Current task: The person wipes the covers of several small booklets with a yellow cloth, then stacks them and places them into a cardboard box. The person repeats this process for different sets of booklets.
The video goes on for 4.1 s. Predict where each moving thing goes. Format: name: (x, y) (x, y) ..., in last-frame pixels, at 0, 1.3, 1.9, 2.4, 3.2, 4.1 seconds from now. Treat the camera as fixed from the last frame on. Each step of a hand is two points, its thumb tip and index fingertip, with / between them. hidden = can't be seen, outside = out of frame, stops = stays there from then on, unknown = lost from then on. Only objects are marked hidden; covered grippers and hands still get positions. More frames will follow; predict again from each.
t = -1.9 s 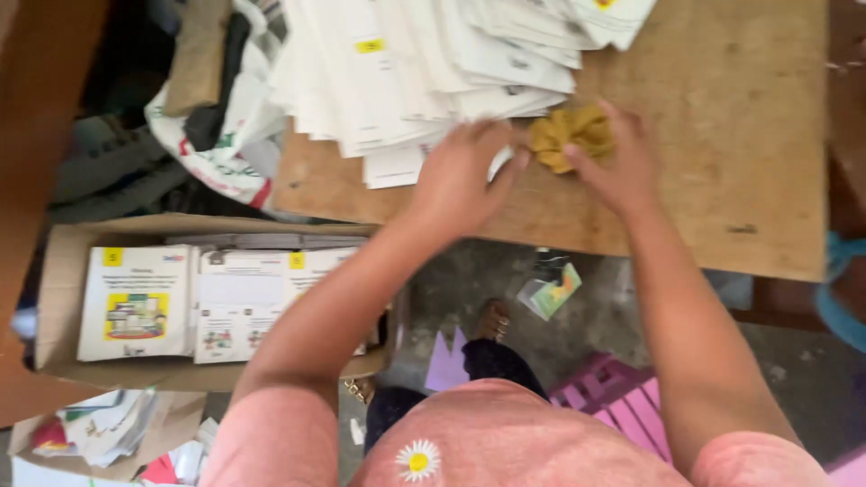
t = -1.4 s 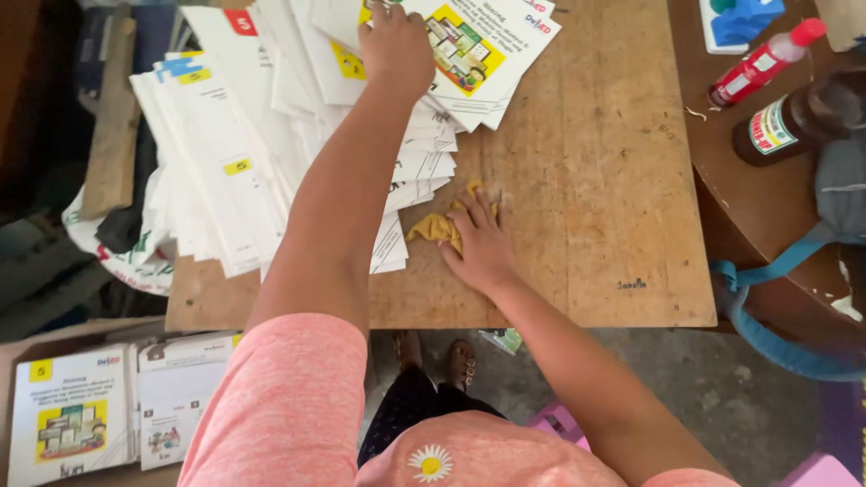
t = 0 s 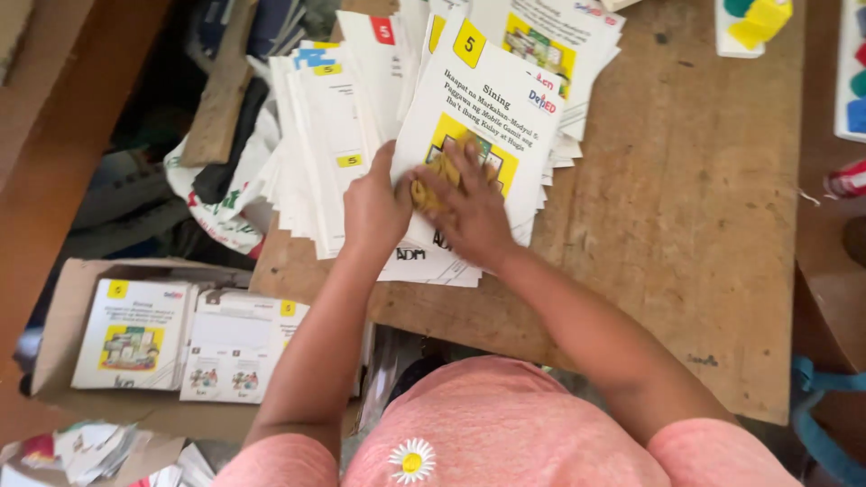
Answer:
yellow cloth: (444, 183) (434, 186) (474, 104) (496, 182) (569, 167) (477, 35)
Sining booklet with yellow picture: (474, 146) (440, 125) (425, 141) (426, 130) (421, 106) (430, 141)
Pangkalusugan booklet with red cross picture: (437, 34) hidden hidden hidden (484, 187) (484, 187)
left hand: (410, 176)/(391, 146) (383, 180)/(359, 162) (358, 195)/(362, 198) (335, 180)/(351, 188) (433, 211)/(449, 191) (428, 237)/(435, 224)
right hand: (428, 209)/(420, 171) (424, 230)/(414, 193) (462, 130)/(459, 114) (482, 213)/(482, 203) (589, 160)/(572, 145) (487, 42)/(477, 36)

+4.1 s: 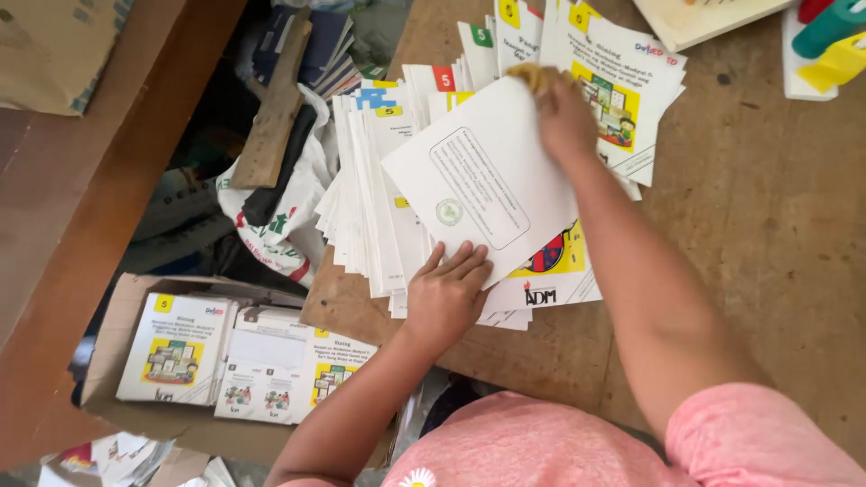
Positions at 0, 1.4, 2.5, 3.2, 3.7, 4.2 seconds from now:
yellow cloth: (534, 78) hidden (591, 275) (584, 201) (440, 229) (399, 120)
Sining booklet with yellow picture: (484, 183) (789, 294) (769, 299) stops
Pangkalusugan booklet with red cross picture: (548, 243) (548, 243) (593, 312) (500, 185) (471, 160) (480, 180)
left hand: (480, 279)/(488, 266) (636, 336)/(636, 319) (506, 341)/(496, 294) (451, 240)/(405, 191) (421, 228)/(388, 190) (432, 232)/(400, 208)
right hand: (545, 85)/(534, 77) (829, 361)/(831, 321) (570, 295)/(588, 260) (595, 207)/(602, 181) (450, 257)/(428, 221) (402, 139)/(393, 104)

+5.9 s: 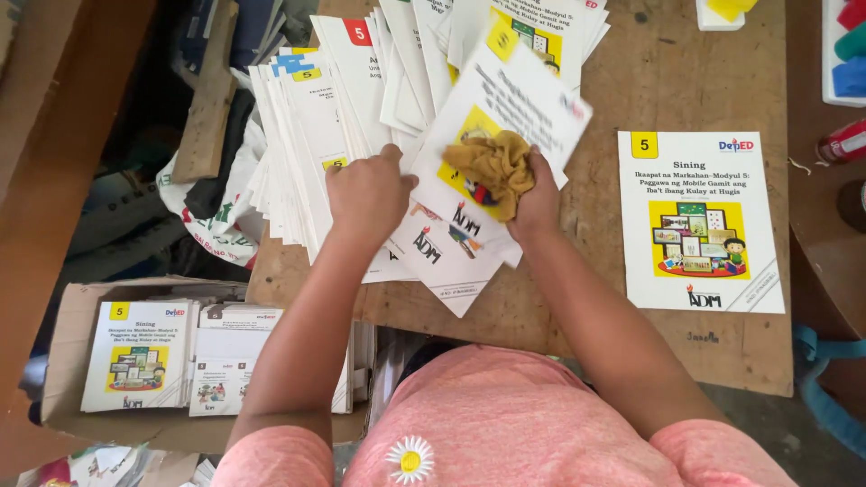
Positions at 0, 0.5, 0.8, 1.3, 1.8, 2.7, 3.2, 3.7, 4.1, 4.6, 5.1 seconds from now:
yellow cloth: (492, 166) (410, 168) (532, 117) (575, 181) (495, 111) (525, 183) (580, 179) (580, 179) (529, 190) (493, 120) (369, 115)
Pangkalusugan booklet with red cross picture: (498, 135) (471, 154) (433, 151) (437, 145) (459, 182) (322, 72) (666, 169) (697, 227) (708, 229) stops
Physical Education booklet: (457, 241) (457, 241) (457, 241) (457, 241) (457, 241) (457, 241) (457, 241) (559, 228) (502, 248) (447, 148) (444, 157)
left hand: (409, 184)/(391, 169) (376, 189)/(366, 202) (327, 184)/(324, 202) (477, 274)/(480, 266) (440, 289)/(442, 290) (218, 147)/(211, 161) (575, 248)/(572, 206) (512, 276)/(519, 248) (435, 316)/(433, 315) (370, 198)/(349, 162) (359, 202)/(346, 171)
right hand: (533, 148)/(511, 142) (408, 197)/(395, 170) (535, 127)/(538, 100) (605, 172)/(581, 159) (495, 135)/(508, 146) (540, 195)/(537, 161) (725, 232)/(756, 191) (756, 236)/(808, 208) (502, 205)/(522, 168) (485, 128)/(507, 91) (367, 134)/(363, 110)

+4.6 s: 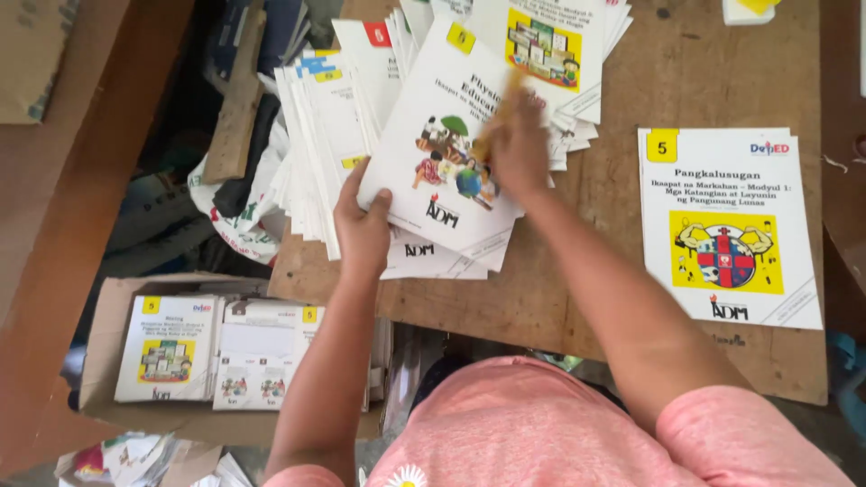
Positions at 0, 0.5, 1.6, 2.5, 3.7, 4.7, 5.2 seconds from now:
yellow cloth: (503, 115) (381, 109) (624, 101) (370, 58) (606, 190) (606, 190) (655, 150)
Physical Education booklet: (457, 142) (455, 152) (397, 43) (430, 124) (582, 130) (714, 232) (714, 232)
Sining booklet with stained cover: (547, 41) (547, 41) (547, 41) (547, 41) (547, 41) (544, 47) (520, 54)
left hand: (384, 194)/(363, 160) (372, 199)/(360, 169) (364, 182)/(359, 114) (422, 236)/(425, 234) (521, 183)/(507, 137) (508, 58)/(451, 11) (468, 92)/(444, 72)
right hand: (497, 126)/(519, 90) (381, 132)/(377, 109) (662, 102)/(649, 93) (373, 102)/(379, 116) (646, 201)/(638, 183) (537, 223)/(559, 188) (593, 199)/(629, 154)

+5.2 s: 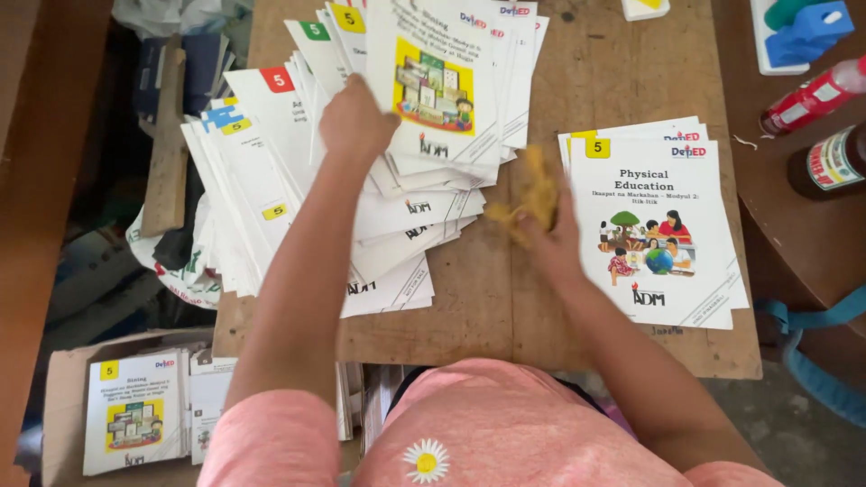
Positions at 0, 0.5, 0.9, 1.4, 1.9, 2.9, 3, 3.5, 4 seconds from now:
yellow cloth: (530, 198) (389, 158) (218, 240) (180, 167) (287, 99) (269, 97) (212, 142) (245, 136) (252, 121)
Sining booklet with stained cover: (436, 74) (343, 187) (333, 161) (336, 173) (337, 169) (336, 174) (341, 174) stops
Sining booklet with yellow picture: (498, 101) (448, 265) (440, 268) stops
Pangkalusugan booklet with red cross picture: (521, 88) (447, 149) (437, 143) stops
left hand: (391, 117)/(364, 100) (314, 252)/(277, 220) (322, 233)/(284, 207) (321, 241)/(289, 219) (323, 241)/(291, 216) (331, 244)/(298, 220) (331, 244)/(298, 219) (330, 245)/(299, 218) (343, 247)/(310, 221)
right hand: (524, 213)/(552, 164) (420, 191)/(413, 157) (329, 239)/(324, 236) (291, 214)/(272, 129) (365, 106)/(358, 100) (320, 77)/(336, 97) (299, 141)/(308, 147) (305, 129)/(319, 143) (305, 124)/(318, 125)

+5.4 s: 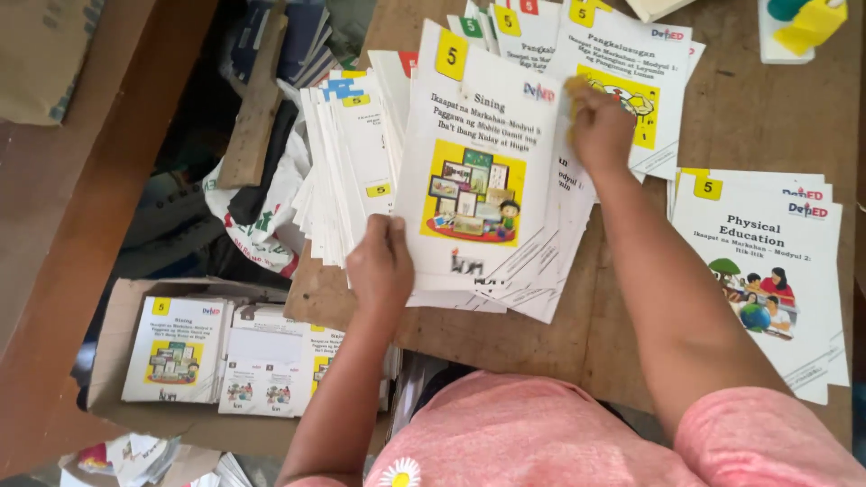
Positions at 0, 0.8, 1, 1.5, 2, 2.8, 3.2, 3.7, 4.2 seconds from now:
yellow cloth: (579, 106) (468, 196) (612, 141) (464, 166) (456, 172) (543, 209) (591, 230) (591, 230) (567, 178)
Sining booklet with stained cover: (476, 165) (501, 156) (492, 171) (501, 201) (497, 200) (512, 147) (770, 254) (740, 283) (740, 283)
Sining booklet with yellow picture: (521, 277) (521, 277) (521, 277) (521, 277) (521, 277) (521, 277) (521, 277) (536, 240) (524, 229)
left hand: (399, 225)/(396, 234) (457, 224)/(443, 203) (431, 233)/(411, 195) (438, 258)/(424, 215) (432, 256)/(418, 218) (408, 254)/(377, 199) (656, 326)/(661, 276) (495, 285)/(475, 239) (466, 264)/(459, 240)
right hand: (579, 107)/(572, 99) (476, 227)/(466, 183) (619, 136)/(625, 120) (492, 162)/(492, 153) (458, 213)/(457, 215) (654, 214)/(603, 195) (839, 302)/(859, 264) (628, 263)/(683, 208) (572, 159)/(587, 129)

